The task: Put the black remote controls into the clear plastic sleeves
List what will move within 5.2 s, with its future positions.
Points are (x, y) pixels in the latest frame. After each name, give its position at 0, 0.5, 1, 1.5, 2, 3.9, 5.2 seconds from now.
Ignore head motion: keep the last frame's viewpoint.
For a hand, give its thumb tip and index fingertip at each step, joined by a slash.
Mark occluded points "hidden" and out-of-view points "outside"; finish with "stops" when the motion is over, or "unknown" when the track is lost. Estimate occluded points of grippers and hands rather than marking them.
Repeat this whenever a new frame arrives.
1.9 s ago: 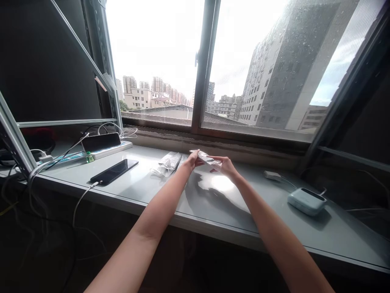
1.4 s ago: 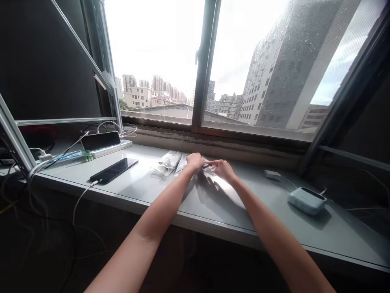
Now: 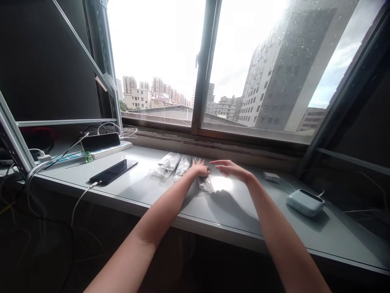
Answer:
black remote control: (204, 177) hidden hidden hidden hidden (199, 153) (201, 153)
clear plastic sleeve: (205, 180) (198, 180) (202, 176) (202, 176) (202, 176) (201, 154) (202, 153)
left hand: (210, 173)/(212, 168) (213, 173)/(210, 170) (218, 167)/(216, 171) (216, 176)/(216, 179) (216, 167)/(213, 171) (199, 149)/(197, 150) (197, 150)/(199, 151)
right hand: (213, 168)/(208, 165) (218, 173)/(212, 171) (228, 176)/(225, 181) (227, 176)/(223, 181) (228, 176)/(224, 180) (217, 157)/(217, 159) (214, 160)/(212, 158)

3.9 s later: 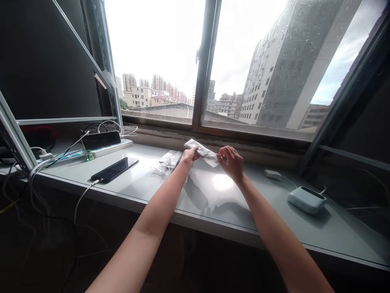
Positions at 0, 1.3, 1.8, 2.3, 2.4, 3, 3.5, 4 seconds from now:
black remote control: (200, 151) (202, 150) (206, 152) stops
clear plastic sleeve: (202, 151) (203, 150) (207, 151) (209, 150) (210, 151) (206, 147) (209, 149) (209, 149)
left hand: (199, 146)/(197, 148) (198, 147)/(199, 148) (204, 149)/(207, 149) (205, 149)/(208, 148) (206, 149)/(209, 149) (198, 143)/(209, 143) stops
right hand: (218, 154)/(218, 156) (215, 157)/(213, 155) (216, 155)/(213, 154) (218, 154)/(214, 152) (220, 154)/(214, 152) (214, 157)/(211, 158) (215, 156)/(209, 152) (212, 156)/(209, 154)

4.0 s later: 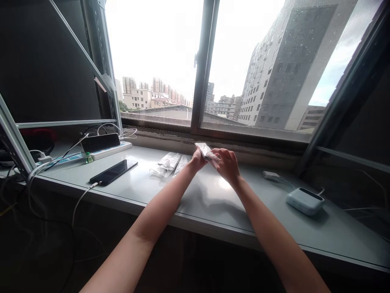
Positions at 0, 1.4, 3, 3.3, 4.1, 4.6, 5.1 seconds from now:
black remote control: (206, 152) (193, 150) (198, 162) (201, 173) (226, 148) (232, 146) (240, 143)
clear plastic sleeve: (207, 152) (187, 146) (185, 149) (175, 150) (193, 146) (192, 146) (189, 147)
left hand: (198, 144)/(209, 144) (177, 144)/(192, 137) (181, 148)/(191, 149) (174, 150)/(182, 148) (196, 146)/(199, 146) (196, 147)/(198, 146) (193, 147)/(194, 147)
right hand: (211, 158)/(208, 156) (209, 160)/(202, 156) (200, 175)/(200, 172) (210, 183)/(209, 186) (231, 144)/(220, 148) (221, 149)/(230, 150) (231, 150)/(236, 143)

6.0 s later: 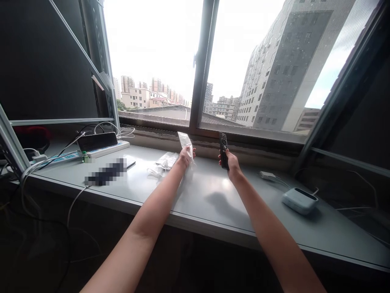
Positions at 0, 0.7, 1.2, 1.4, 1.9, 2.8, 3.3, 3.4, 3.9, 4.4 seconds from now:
black remote control: (224, 151) (228, 148) (223, 149) (216, 151) (205, 163) (203, 161) (202, 156) (202, 158) (204, 156) (205, 152)
clear plastic sleeve: (186, 147) (186, 147) (183, 146) (182, 147) (171, 151) (176, 144) (178, 143) (179, 142) (188, 145) (195, 143)
left hand: (190, 146)/(191, 146) (190, 146)/(192, 145) (184, 143)/(188, 143) (177, 142)/(187, 142) (162, 152)/(173, 145) (182, 140)/(186, 140) (191, 139)/(193, 141) (190, 139)/(192, 140) (203, 149)/(200, 147) (201, 144)/(205, 147)
right hand: (225, 145)/(222, 153) (230, 143)/(224, 146) (225, 143)/(220, 150) (213, 150)/(215, 152) (207, 173)/(207, 163) (204, 169)/(206, 162) (204, 167)/(207, 160) (202, 169)/(206, 160) (205, 163)/(211, 147) (206, 160)/(209, 153)

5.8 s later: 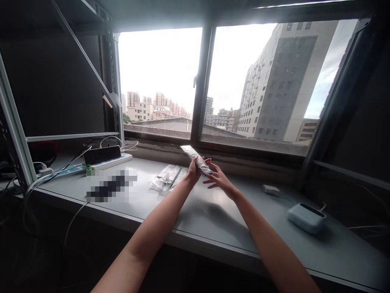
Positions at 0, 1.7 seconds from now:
black remote control: (201, 164) (211, 178)
clear plastic sleeve: (197, 160) (211, 178)
left hand: (196, 156)/(203, 156) (209, 170)/(210, 173)
right hand: (204, 174)/(208, 162) (214, 178)/(211, 175)

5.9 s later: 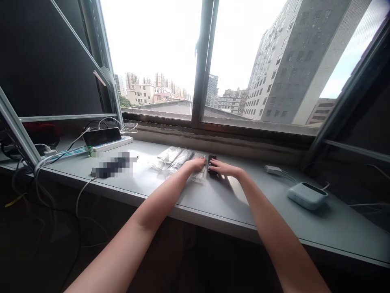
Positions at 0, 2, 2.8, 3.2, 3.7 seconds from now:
remote control in clear plastic sleeve: (181, 160) hidden (199, 146) (200, 145) (204, 147)
right hand: (206, 168)/(207, 161) (204, 164)/(206, 159) (211, 150)/(210, 150) (211, 151)/(208, 151) (213, 150)/(209, 147)

